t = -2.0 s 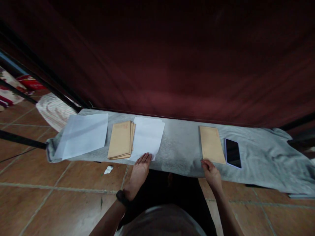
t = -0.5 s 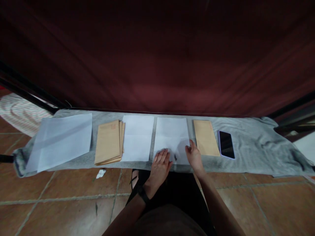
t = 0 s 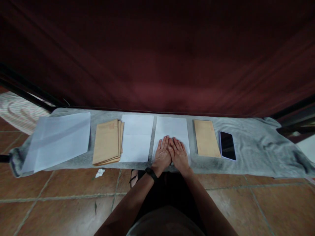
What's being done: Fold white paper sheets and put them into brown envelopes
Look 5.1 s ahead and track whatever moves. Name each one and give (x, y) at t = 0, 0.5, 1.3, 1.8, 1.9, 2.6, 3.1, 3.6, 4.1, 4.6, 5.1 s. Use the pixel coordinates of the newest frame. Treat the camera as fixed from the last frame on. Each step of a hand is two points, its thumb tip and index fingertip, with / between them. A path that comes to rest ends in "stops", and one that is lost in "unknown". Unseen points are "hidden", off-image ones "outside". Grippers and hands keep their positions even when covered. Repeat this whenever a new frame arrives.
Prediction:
left hand: (170, 151)/(172, 140) (165, 148)/(160, 138) (168, 129)/(166, 121) (169, 126)/(168, 119) (170, 125)/(170, 119) (167, 135)/(165, 126) (165, 155)/(163, 144) (170, 171)/(172, 158) (168, 173)/(169, 160) (161, 169)/(164, 159) (155, 163)/(163, 157)
right hand: (169, 149)/(169, 140) (178, 148)/(183, 139) (173, 128)/(175, 122) (176, 124)/(178, 119) (173, 124)/(173, 119) (177, 131)/(179, 124) (174, 154)/(177, 143) (181, 161)/(185, 149) (186, 166)/(190, 154) (181, 170)/(183, 157) (183, 168)/(183, 156)

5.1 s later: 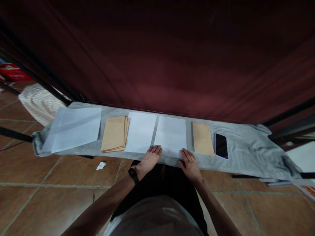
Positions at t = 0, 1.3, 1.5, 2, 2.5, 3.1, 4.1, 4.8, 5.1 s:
left hand: (155, 155)/(163, 151) (157, 142)/(156, 147) (157, 139)/(156, 143) (159, 134)/(156, 135) (160, 134)/(158, 135) (174, 142)/(174, 134) (171, 137)/(171, 130) (169, 142)/(168, 134) (168, 147)/(166, 138)
right hand: (180, 161)/(181, 151) (185, 146)/(185, 150) (185, 145)/(185, 147) (185, 140)/(188, 141) (177, 139)/(180, 132) (174, 143)/(175, 135) (172, 135)/(174, 130) (175, 143)/(178, 135) (175, 146)/(178, 139)

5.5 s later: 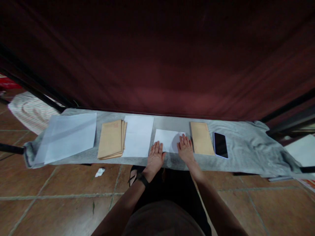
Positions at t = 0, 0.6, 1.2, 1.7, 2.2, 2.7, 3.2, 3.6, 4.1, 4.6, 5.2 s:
white paper sheet: (170, 142) (171, 143) (174, 137) (173, 142) stops
left hand: (164, 153)/(162, 144) (162, 153)/(162, 145) (160, 149)/(161, 140) (170, 155)/(170, 145) (169, 156)/(166, 145) (170, 151)/(169, 143) (172, 139)/(171, 132) (176, 137)/(176, 131) (176, 133)/(176, 127) (165, 156)/(167, 148) (161, 155)/(167, 152)
right hand: (179, 144)/(180, 137) (177, 138)/(177, 134) (184, 138)/(185, 142) (180, 149)/(180, 143) (176, 156)/(179, 146) (177, 157)/(178, 147) (173, 157)/(174, 148) (173, 157)/(174, 148) (172, 157)/(174, 147) (173, 157)/(175, 147) (173, 159)/(174, 149)

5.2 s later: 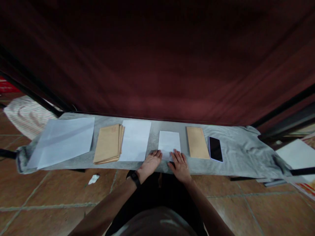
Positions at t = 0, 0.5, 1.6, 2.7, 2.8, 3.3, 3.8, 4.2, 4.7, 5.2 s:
white paper sheet: (169, 146) (167, 153) (168, 147) stops
left hand: (157, 159)/(163, 156) (156, 168)/(160, 166) (158, 145)/(156, 147) (159, 144)/(157, 144) (159, 144)/(157, 144) (169, 150)/(169, 143) (164, 152)/(162, 143) stops
right hand: (170, 163)/(171, 153) (178, 168)/(174, 167) (177, 147)/(180, 151) (167, 150)/(170, 142) (167, 150)/(170, 143) (169, 152)/(170, 143) (170, 151)/(173, 143) (174, 153)/(177, 145) (165, 159)/(168, 149) (171, 161)/(176, 150)

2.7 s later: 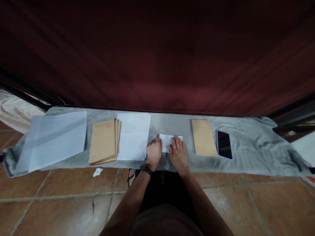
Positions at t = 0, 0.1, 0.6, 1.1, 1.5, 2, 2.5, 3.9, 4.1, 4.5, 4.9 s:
left hand: (160, 141)/(158, 141) (160, 141)/(158, 141) (172, 148)/(171, 140) (167, 150)/(164, 140) (165, 150)/(163, 139) (165, 150)/(163, 139) (165, 150)/(163, 139) (164, 149)/(166, 139) (165, 148)/(165, 138) stops
right hand: (170, 147)/(172, 139) (170, 148)/(173, 139) (172, 149)/(173, 139) (173, 149)/(176, 139) (178, 151)/(181, 141) (167, 157)/(171, 146) (174, 159)/(179, 148) (164, 146)/(165, 137) (167, 146)/(169, 137) (174, 148)/(178, 138) (177, 149)/(181, 140)

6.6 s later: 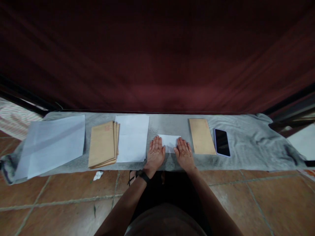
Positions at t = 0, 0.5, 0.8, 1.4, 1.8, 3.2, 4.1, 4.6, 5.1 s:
white paper sheet: (169, 144) (169, 144) (168, 143) (169, 140) (176, 142) (167, 143) stops
left hand: (163, 148)/(161, 138) (165, 146)/(162, 137) (161, 143)/(158, 136) (168, 139)/(165, 132) (167, 148)/(161, 139) (168, 160)/(162, 147) (165, 148)/(163, 138) (171, 150)/(172, 140) (170, 153)/(169, 142)
right hand: (175, 149)/(178, 140) (171, 146)/(173, 138) (172, 146)/(175, 137) (169, 150)/(171, 138) (179, 144)/(175, 143) (175, 159)/(177, 148) (174, 148)/(176, 138) (170, 145)/(169, 136) (173, 144)/(172, 135)

